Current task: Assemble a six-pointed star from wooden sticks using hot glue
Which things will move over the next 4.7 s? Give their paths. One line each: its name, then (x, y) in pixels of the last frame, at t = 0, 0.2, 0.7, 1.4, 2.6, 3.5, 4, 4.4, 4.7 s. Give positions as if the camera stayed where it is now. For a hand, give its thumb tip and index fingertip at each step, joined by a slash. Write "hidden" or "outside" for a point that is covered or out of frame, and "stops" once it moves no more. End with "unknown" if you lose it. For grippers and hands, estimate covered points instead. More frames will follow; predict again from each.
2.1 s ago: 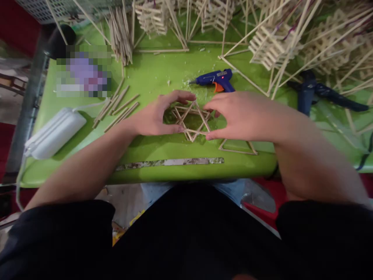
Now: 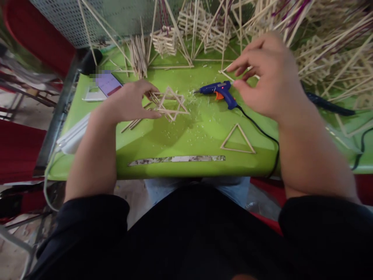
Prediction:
wooden stick star: (170, 104) (176, 112) (174, 119) (173, 115) (173, 115) (190, 128) (191, 131) (190, 133) (190, 134)
wooden stick triangle: (238, 142) (238, 142) (238, 142) (239, 154) (198, 81) (190, 122) (190, 127) stops
left hand: (162, 114)/(157, 94) (167, 122)/(164, 101) (173, 132)/(177, 102) (203, 154)/(206, 145) (176, 106)/(173, 96) (178, 133)/(182, 114) (176, 132)/(184, 114) (177, 135)/(189, 110) (182, 148)/(192, 111)
right hand: (229, 81)/(225, 76) (248, 64)/(231, 61) (250, 156)/(251, 145) (251, 164)/(246, 164) (209, 87)/(214, 105) (197, 118)/(215, 128) (200, 126)/(215, 135) (201, 129)/(215, 140) (199, 130)/(213, 141)

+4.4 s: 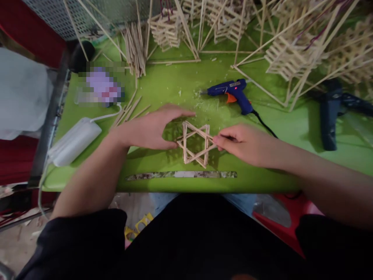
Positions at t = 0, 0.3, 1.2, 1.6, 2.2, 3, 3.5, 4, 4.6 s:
blue hot glue gun: (233, 89) (233, 89) (232, 91) (233, 93) (229, 90) (227, 87) (226, 93) (233, 93) (243, 86)
left hand: (180, 148)/(195, 116) (187, 164)/(198, 118) (186, 165)/(203, 123) (187, 173)/(206, 124) (189, 172)/(208, 125) (190, 174)/(206, 122) (191, 174)/(206, 121) (187, 173)/(204, 120) (189, 175)/(203, 118)
right hand: (209, 140)/(224, 153) (207, 141)/(223, 154) (234, 108)/(244, 104) (236, 110)/(246, 109) (231, 104)/(237, 103) (234, 98)/(238, 103) (234, 102)/(239, 101) (239, 102)/(246, 101) (250, 95)/(251, 99)

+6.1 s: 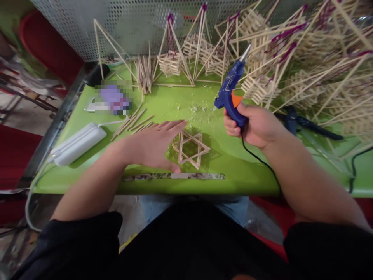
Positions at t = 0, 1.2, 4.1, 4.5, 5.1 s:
blue hot glue gun: (230, 88) (240, 95) hidden (219, 137) (218, 140)
left hand: (181, 172)/(187, 122) (184, 165)/(189, 128) (187, 164)/(188, 131) stops
right hand: (229, 104)/(226, 115) (233, 115)/(228, 111) unknown

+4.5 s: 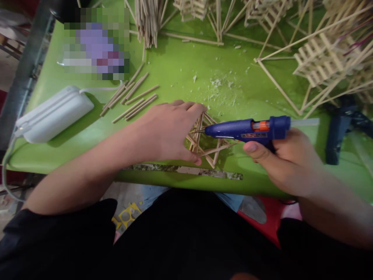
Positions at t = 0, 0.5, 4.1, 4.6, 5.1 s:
blue hot glue gun: (254, 131) (250, 134) (286, 106) (291, 106) hidden
right hand: (237, 145)/(258, 160) (235, 151)/(233, 151) (269, 124)/(278, 139) (280, 127)/(269, 136) unknown

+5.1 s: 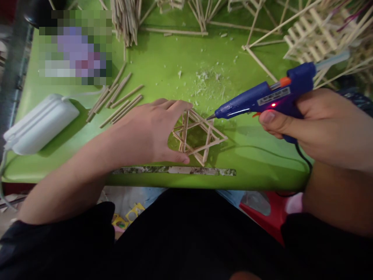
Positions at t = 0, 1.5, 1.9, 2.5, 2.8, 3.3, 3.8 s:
blue hot glue gun: hidden hidden (322, 77) (267, 108) stops

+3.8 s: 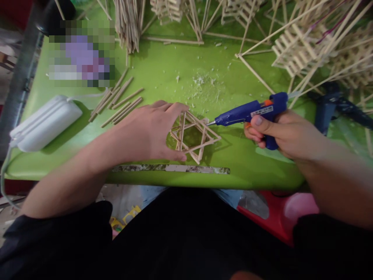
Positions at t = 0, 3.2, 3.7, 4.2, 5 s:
blue hot glue gun: (256, 111) hidden (259, 140) (259, 139) (246, 154)

